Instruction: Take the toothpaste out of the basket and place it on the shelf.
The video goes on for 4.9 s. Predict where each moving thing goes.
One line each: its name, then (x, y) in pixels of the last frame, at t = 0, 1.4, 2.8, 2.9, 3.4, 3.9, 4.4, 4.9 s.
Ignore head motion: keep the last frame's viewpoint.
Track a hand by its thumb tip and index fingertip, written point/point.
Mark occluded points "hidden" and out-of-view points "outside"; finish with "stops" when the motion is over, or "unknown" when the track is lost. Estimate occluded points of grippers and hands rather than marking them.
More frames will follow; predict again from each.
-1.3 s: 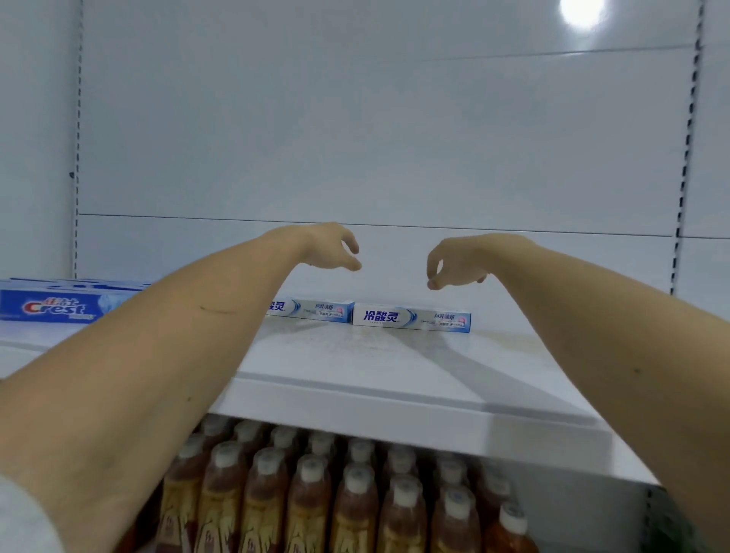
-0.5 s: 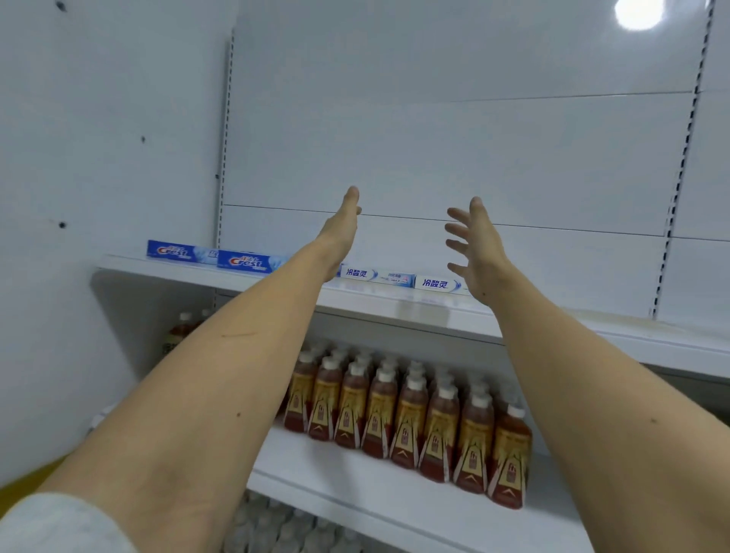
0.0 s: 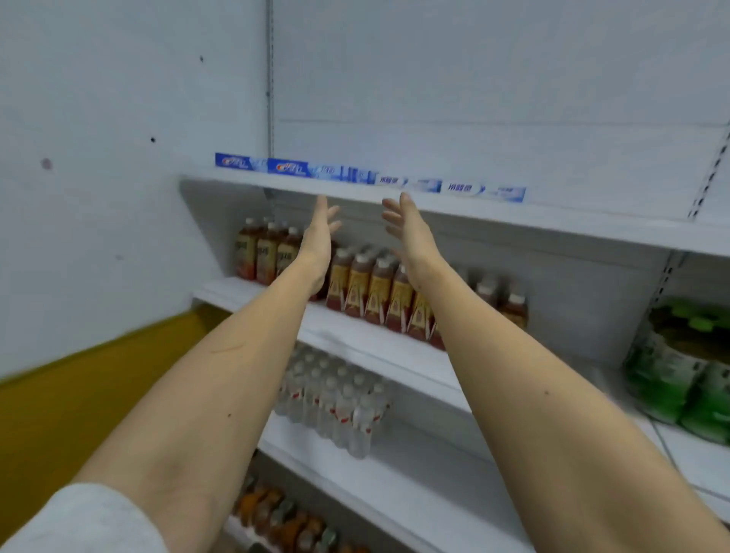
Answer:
white and blue toothpaste box: hidden outside outside outside outside outside (282, 453) (272, 314)
left hand: (321, 197)/(343, 207) (273, 547)/outside outside outside outside outside/(260, 546) (252, 451)/(266, 441) (243, 314)/(261, 304)
right hand: (405, 193)/(382, 200) (307, 534)/(300, 545) outside outside outside outside (270, 461)/(276, 436) (308, 313)/(319, 297)

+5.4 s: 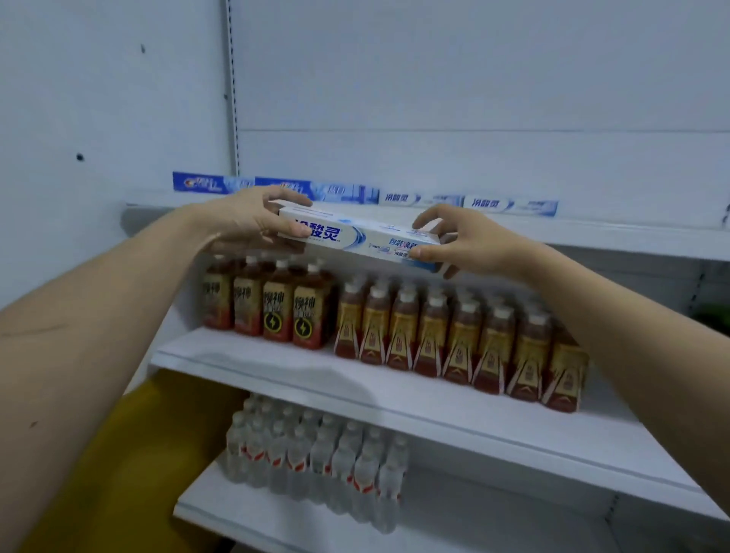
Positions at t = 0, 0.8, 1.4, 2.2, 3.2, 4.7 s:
white and blue toothpaste box: (359, 237) (451, 168) (426, 196) (425, 197) (425, 197) hidden
left hand: (305, 237)/(314, 210) (412, 181)/(403, 168) (395, 192)/(397, 178) (408, 135)/(388, 149) (285, 197)/(314, 200) outside
right hand: (412, 250)/(415, 229) (486, 169)/(477, 155) (461, 184)/(451, 177) (478, 149)/(474, 154) (396, 199)/(375, 195) outside

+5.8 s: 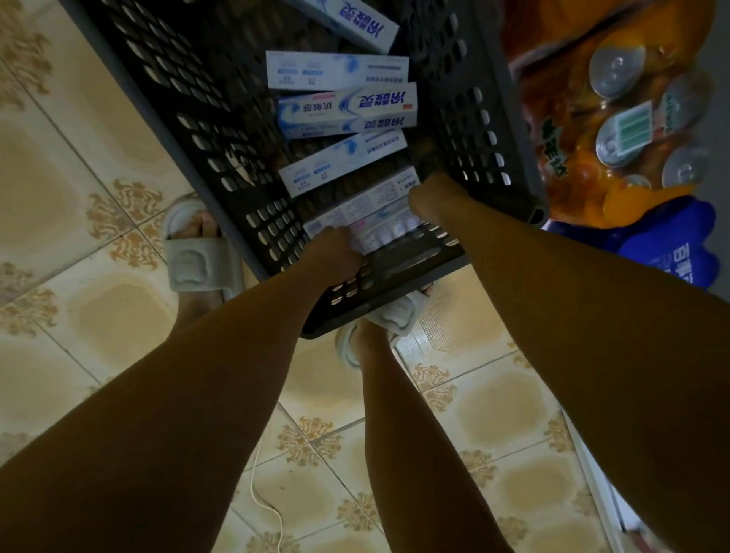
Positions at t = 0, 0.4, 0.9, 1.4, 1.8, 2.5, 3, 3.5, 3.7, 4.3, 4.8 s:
white and blue toothpaste box: (379, 219) (371, 213) (368, 160) hidden hidden hidden hidden hidden hidden hidden hidden
left hand: (355, 247)/(346, 226) (359, 250)/(340, 226) (373, 221)/(342, 169) unknown
right hand: (416, 192)/(419, 202) (391, 164)/(401, 176) (378, 16)/(381, 81) unknown

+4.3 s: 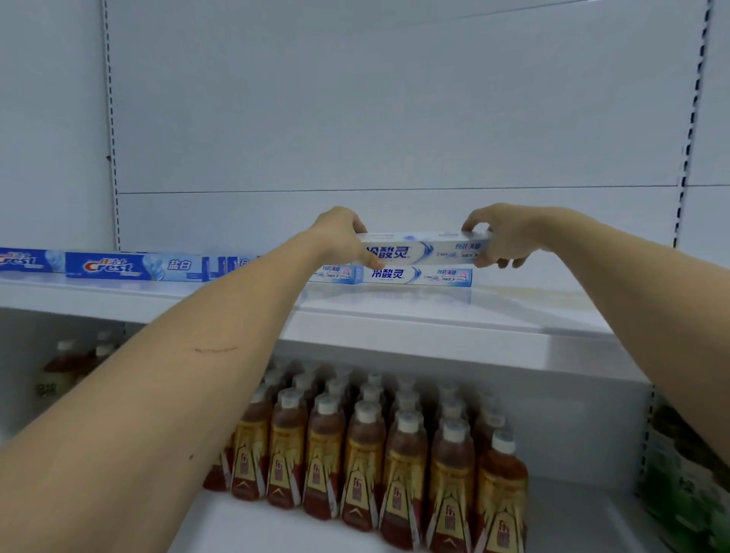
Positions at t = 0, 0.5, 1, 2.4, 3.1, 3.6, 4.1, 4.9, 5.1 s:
white and blue toothpaste box: (422, 249) (432, 277) (417, 277) stops
left hand: (386, 268)/(368, 247) (392, 286)/(380, 267) (397, 237)/(372, 236) outside outside outside outside outside outside
right hand: (480, 261)/(466, 235) (485, 273)/(464, 253) (466, 249)/(471, 249) outside outside outside outside outside outside

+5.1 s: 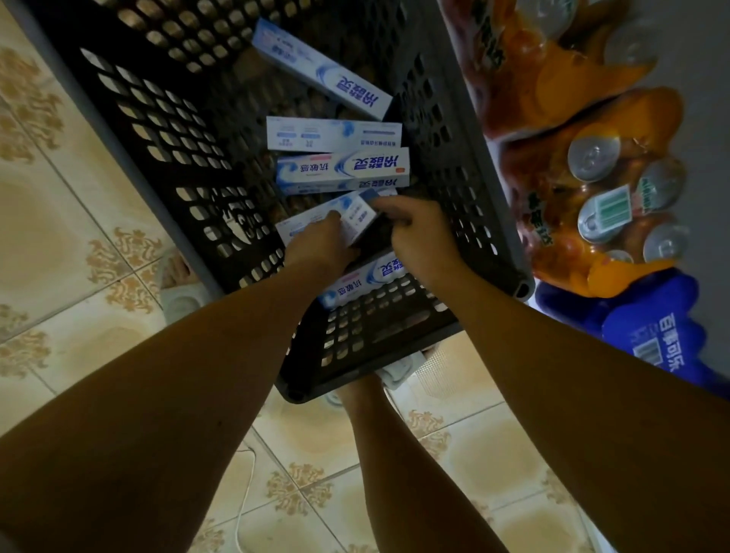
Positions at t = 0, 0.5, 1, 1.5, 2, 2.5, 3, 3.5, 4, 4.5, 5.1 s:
white and blue toothpaste box: (351, 220) (320, 211) (282, 111) hidden hidden hidden hidden hidden hidden hidden hidden
left hand: (356, 249)/(335, 221) (313, 193)/(319, 194) outside/(271, 59) unknown
right hand: (394, 228)/(367, 206) (390, 226)/(376, 217) (388, 162)/(359, 158) unknown

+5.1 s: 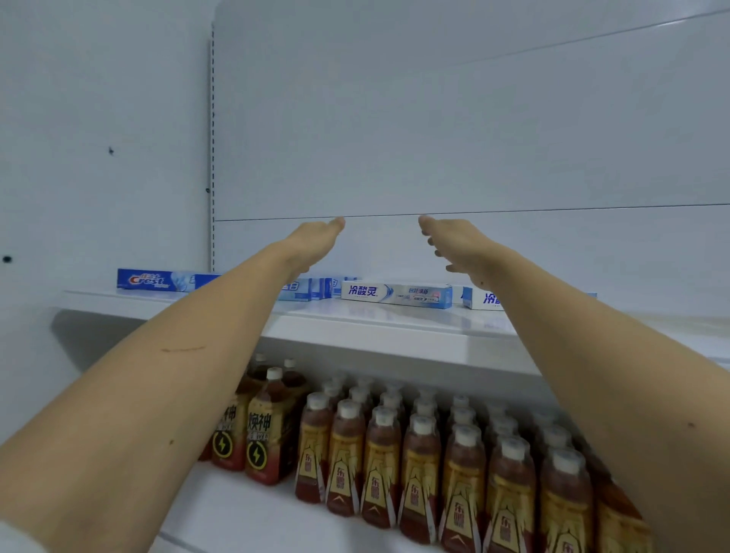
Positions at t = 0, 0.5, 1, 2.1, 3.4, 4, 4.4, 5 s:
left hand: (338, 216)/(331, 232) (184, 204)/(210, 231) (24, 377)/(80, 373) outside outside outside outside outside
right hand: (421, 217)/(421, 241) (327, 209)/(315, 223) (159, 362)/(149, 356) outside outside outside outside outside

